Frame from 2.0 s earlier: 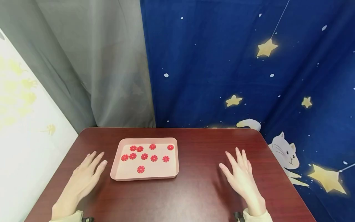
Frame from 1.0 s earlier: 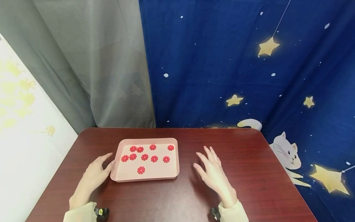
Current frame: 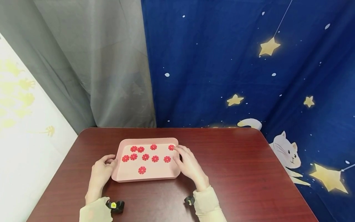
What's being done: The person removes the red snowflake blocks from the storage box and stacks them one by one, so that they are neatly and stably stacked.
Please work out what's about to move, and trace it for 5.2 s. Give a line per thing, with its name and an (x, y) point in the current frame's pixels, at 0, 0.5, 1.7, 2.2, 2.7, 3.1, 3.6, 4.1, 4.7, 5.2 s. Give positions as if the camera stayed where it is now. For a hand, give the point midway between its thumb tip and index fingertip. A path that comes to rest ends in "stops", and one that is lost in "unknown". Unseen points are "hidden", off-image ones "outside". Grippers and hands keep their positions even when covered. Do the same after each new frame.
red snowflake block: (167, 159) (167, 159) (167, 162) (166, 161) (172, 154) (189, 149) (210, 150) (217, 159) stops
right hand: (170, 153) (165, 153) (165, 163) (163, 162) (170, 154) (187, 148) (209, 149) (217, 157) (217, 156) (212, 151)

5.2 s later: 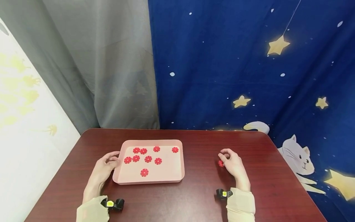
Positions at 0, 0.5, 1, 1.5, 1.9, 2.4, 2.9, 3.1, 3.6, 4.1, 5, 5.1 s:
red snowflake block: (148, 159) (148, 159) (148, 159) (148, 159) (148, 159) (148, 159) (147, 152) (147, 145) (163, 134) (193, 137) (224, 158) (223, 159)
right hand: (217, 154) (193, 144) (166, 147) (146, 154) (143, 161) (145, 161) (142, 154) (142, 147) (157, 136) (190, 135) (223, 157) (223, 158)

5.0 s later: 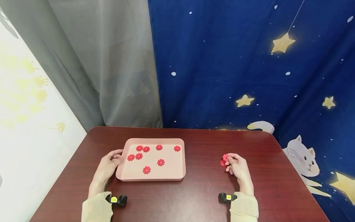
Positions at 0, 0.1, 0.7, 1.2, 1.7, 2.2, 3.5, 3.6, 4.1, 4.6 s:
right hand: (225, 157) (225, 158) (224, 160) (225, 160) (220, 155) (200, 153) (142, 147) (141, 149) (134, 158) (136, 158)

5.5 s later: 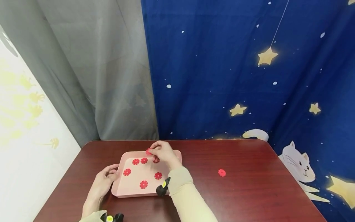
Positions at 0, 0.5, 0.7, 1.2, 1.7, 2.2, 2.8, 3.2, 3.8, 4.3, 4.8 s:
red snowflake block: (149, 152) (179, 153) (192, 158) (219, 165) (226, 168) (223, 170) stops
right hand: (146, 151) (176, 152) (190, 156) (217, 163) (225, 168) (223, 171) (222, 171) (222, 171) (223, 171) (223, 168) (214, 161)

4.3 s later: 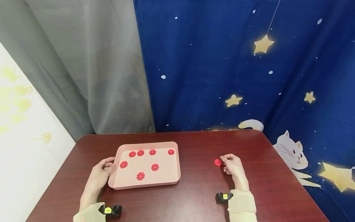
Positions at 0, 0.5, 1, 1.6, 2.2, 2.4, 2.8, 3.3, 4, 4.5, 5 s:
red snowflake block: (153, 152) (153, 152) (153, 152) (153, 152) (151, 153) (151, 154) (149, 155) (149, 156) (152, 146) (183, 138) (212, 148)
right hand: (219, 158) (210, 152) (175, 155) (153, 155) (148, 156) (147, 156) (147, 157) (146, 157) (151, 147) (182, 140) (211, 150)

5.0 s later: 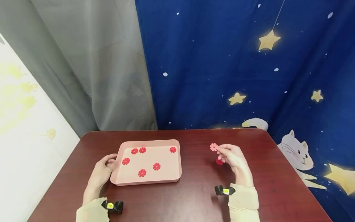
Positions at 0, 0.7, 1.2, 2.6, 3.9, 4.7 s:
red snowflake block: (214, 147) (227, 155) (221, 159) stops
right hand: (213, 149) (225, 156) (222, 162) (225, 155) (153, 153) (130, 163)

